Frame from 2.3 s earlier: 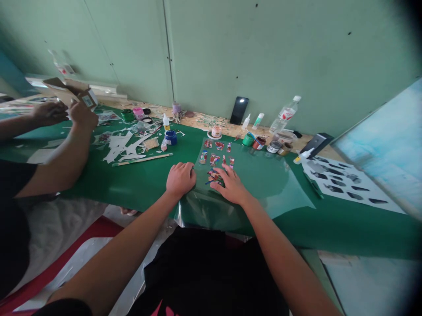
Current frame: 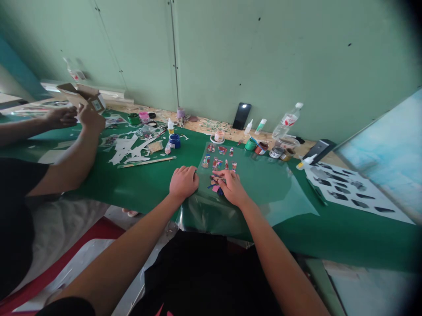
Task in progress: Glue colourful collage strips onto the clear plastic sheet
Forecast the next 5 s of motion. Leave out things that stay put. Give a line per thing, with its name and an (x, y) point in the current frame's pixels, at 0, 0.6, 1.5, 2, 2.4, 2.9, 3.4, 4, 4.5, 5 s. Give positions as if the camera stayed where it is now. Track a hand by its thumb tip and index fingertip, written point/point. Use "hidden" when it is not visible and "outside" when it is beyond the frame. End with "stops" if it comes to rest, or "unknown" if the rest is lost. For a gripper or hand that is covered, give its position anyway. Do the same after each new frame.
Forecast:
left hand: (194, 174)/(197, 172) (195, 175)/(197, 173) (215, 174)/(213, 159) (211, 163)/(210, 159) (211, 164)/(210, 167) (212, 169)/(208, 164) (214, 174)/(209, 164) (218, 174)/(210, 158) stops
right hand: (219, 179)/(216, 176) (228, 174)/(232, 174) (236, 170)/(232, 172) (237, 170)/(233, 171) (239, 171)/(237, 180) stops

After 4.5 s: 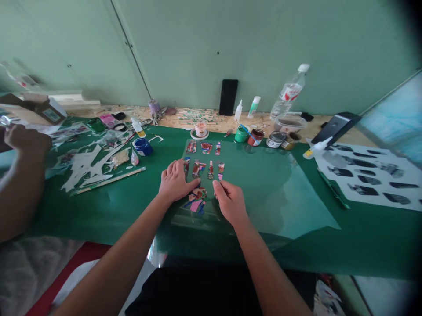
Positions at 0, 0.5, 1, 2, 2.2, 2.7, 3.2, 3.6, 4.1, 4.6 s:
left hand: (199, 179)/(189, 165) (197, 180)/(187, 164) (200, 184)/(188, 167) (207, 187)/(191, 168) (208, 187)/(191, 166) (208, 190)/(192, 168) (207, 192)/(192, 168) (207, 193)/(193, 167) (210, 194)/(193, 161) (211, 194)/(196, 166)

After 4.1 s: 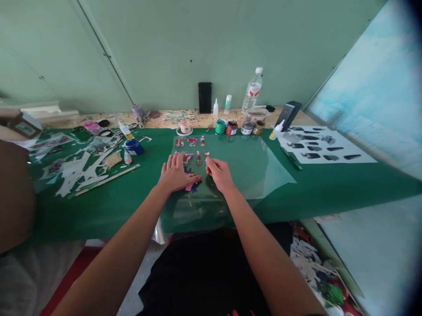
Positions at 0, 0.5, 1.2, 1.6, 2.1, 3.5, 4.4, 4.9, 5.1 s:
left hand: (200, 176)/(182, 152) (201, 176)/(186, 156) (196, 181)/(187, 158) (196, 188)/(190, 160) (197, 186)/(190, 161) (164, 188)/(167, 183) stops
right hand: (207, 158)/(208, 171) (207, 157)/(208, 171) (208, 157)/(209, 171) (207, 158)/(208, 171) (207, 158)/(208, 171) (203, 164)/(204, 168) (185, 185)/(178, 177) (195, 174)/(193, 166) (196, 171)/(196, 172)

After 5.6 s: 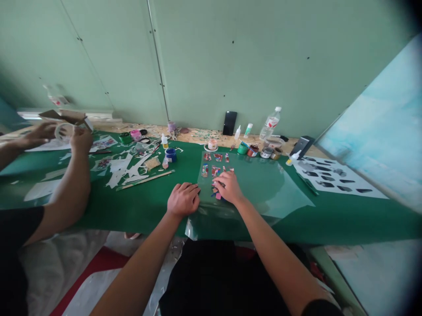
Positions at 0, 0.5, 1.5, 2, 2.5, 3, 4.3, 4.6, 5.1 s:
left hand: (197, 194)/(201, 189) (198, 194)/(202, 189) (197, 194)/(202, 189) (197, 194)/(202, 190) (197, 194)/(202, 190) (197, 192)/(199, 190) (218, 188)/(212, 181) (216, 193)/(212, 190) (215, 193)/(213, 188)
right hand: (215, 180)/(212, 181) (215, 187)/(208, 187) (215, 186)/(208, 188) (213, 186)/(208, 189) (213, 186)/(208, 191) (218, 178)/(216, 178) (224, 170)/(223, 178) (223, 171)/(222, 180) (227, 167)/(222, 179)

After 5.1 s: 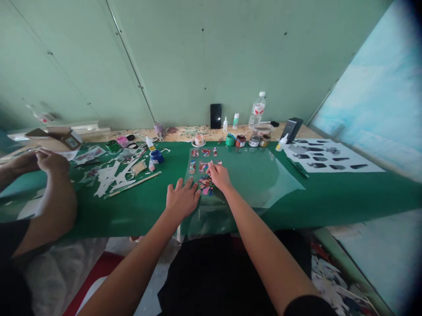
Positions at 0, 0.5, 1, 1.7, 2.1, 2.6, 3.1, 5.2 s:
left hand: (199, 190)/(199, 185) (197, 187)/(198, 183) (199, 192)/(200, 182) (192, 186)/(188, 183) (189, 186)/(182, 182) (188, 185)/(179, 179) (184, 185)/(180, 178) (181, 183)/(182, 186)

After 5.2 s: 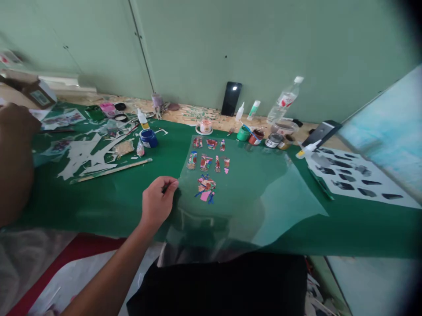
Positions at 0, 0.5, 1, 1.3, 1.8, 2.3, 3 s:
left hand: (175, 181)/(175, 184) (169, 144)/(167, 159) (207, 136)/(196, 141) (207, 136)/(196, 140) (206, 134)/(196, 141) stops

